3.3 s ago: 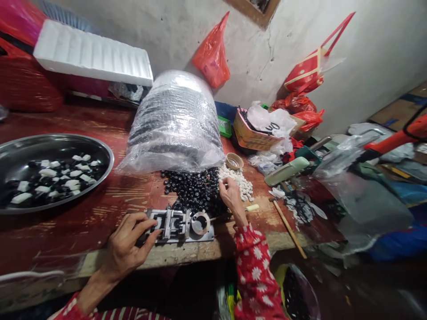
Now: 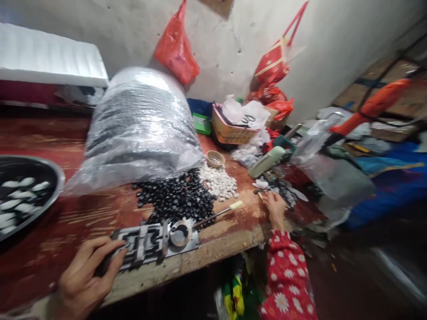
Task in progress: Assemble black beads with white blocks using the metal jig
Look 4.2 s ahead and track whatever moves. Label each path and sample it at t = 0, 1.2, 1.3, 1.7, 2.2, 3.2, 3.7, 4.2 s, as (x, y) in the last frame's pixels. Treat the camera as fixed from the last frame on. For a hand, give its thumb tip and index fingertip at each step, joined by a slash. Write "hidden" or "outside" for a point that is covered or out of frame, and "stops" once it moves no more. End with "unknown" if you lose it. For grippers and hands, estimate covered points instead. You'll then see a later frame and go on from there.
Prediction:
metal jig lever with cream handle: (219, 214) (219, 219) (218, 218) (218, 219) (217, 245) hidden hidden (194, 282)
left hand: (119, 254)/(122, 245) (121, 250)/(125, 234) (129, 243)/(133, 233) (155, 230)/(155, 233) (122, 240)/(126, 232) (133, 267)/(129, 225) (133, 268)/(129, 228) (116, 257)/(124, 249)
right hand: (269, 188)/(266, 190) (227, 215)/(229, 210) (226, 215)/(228, 210) (226, 215)/(227, 212) (228, 249)/(233, 257) unknown

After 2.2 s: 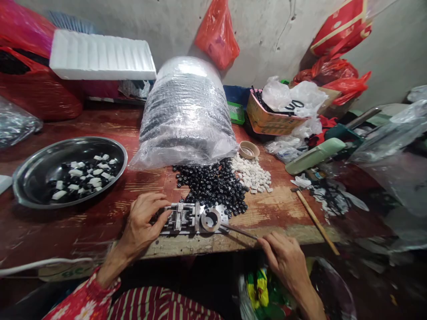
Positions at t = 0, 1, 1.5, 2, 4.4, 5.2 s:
metal jig lever with cream handle: (248, 235) hidden hidden (225, 261) (222, 260) (252, 205)
left hand: (168, 210)/(171, 205) (175, 234)/(172, 200) (176, 234)/(172, 202) (164, 223)/(169, 217) (166, 222)/(176, 214) unknown

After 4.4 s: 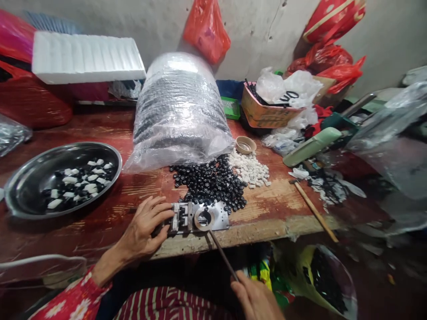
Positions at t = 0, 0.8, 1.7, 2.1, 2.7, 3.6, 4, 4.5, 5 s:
metal jig lever with cream handle: (224, 257) (247, 201) stops
right hand: (231, 280)/(232, 291) (217, 193)/(214, 194) (210, 191)/(208, 191) (198, 221)/(192, 224) (192, 220)/(189, 222) (194, 222)/(189, 221) (193, 224)/(188, 221) (186, 178)/(182, 178) (197, 196)/(194, 195)

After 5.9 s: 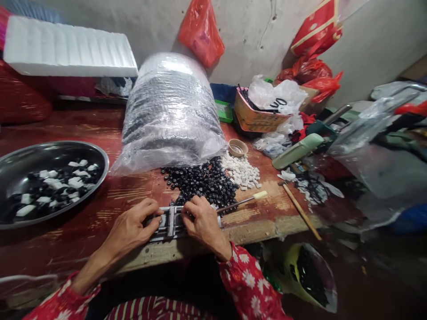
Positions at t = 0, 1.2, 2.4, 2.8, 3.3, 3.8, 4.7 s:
left hand: (160, 215)/(160, 217) (162, 216)/(162, 216) (168, 227)/(174, 226) (168, 235)/(176, 229) (173, 231)/(177, 231) (172, 231)/(176, 227) (170, 230)/(174, 226)
right hand: (184, 214)/(183, 216) (221, 171)/(218, 171) (184, 205)/(172, 200) (178, 209)/(172, 213) (175, 211)/(166, 211) (176, 207)/(170, 207) (238, 205)/(232, 204)

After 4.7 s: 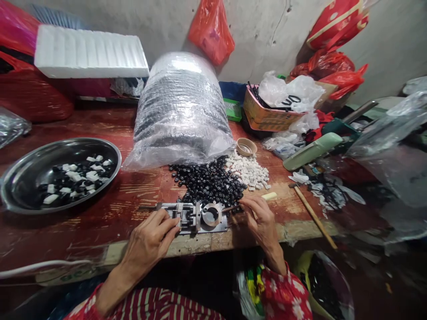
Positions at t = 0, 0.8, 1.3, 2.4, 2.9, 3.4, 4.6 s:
left hand: (176, 226)/(179, 222) (179, 208)/(181, 205) (169, 211)/(172, 205) (172, 235)/(168, 204) (173, 235)/(168, 205) (162, 224)/(170, 216) (89, 184)/(84, 182)
right hand: (245, 205)/(238, 203) (251, 202)/(247, 197) (252, 209)/(253, 209) unknown

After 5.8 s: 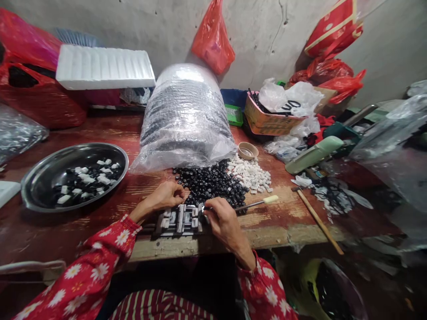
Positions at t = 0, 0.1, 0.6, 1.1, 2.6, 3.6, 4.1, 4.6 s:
left hand: (181, 200)/(182, 201) (180, 198)/(182, 197) (169, 214)/(175, 213) (171, 211)/(174, 210) (171, 212)/(174, 210) (166, 211)/(173, 208) (167, 212)/(172, 209) (169, 213)/(172, 209)
right hand: (208, 210)/(203, 209) (202, 213)/(197, 212) (194, 213)/(190, 212) (192, 212)/(190, 211) (234, 171)/(231, 171) (180, 225)/(181, 228) (184, 225)/(184, 225) (239, 174)/(234, 173)

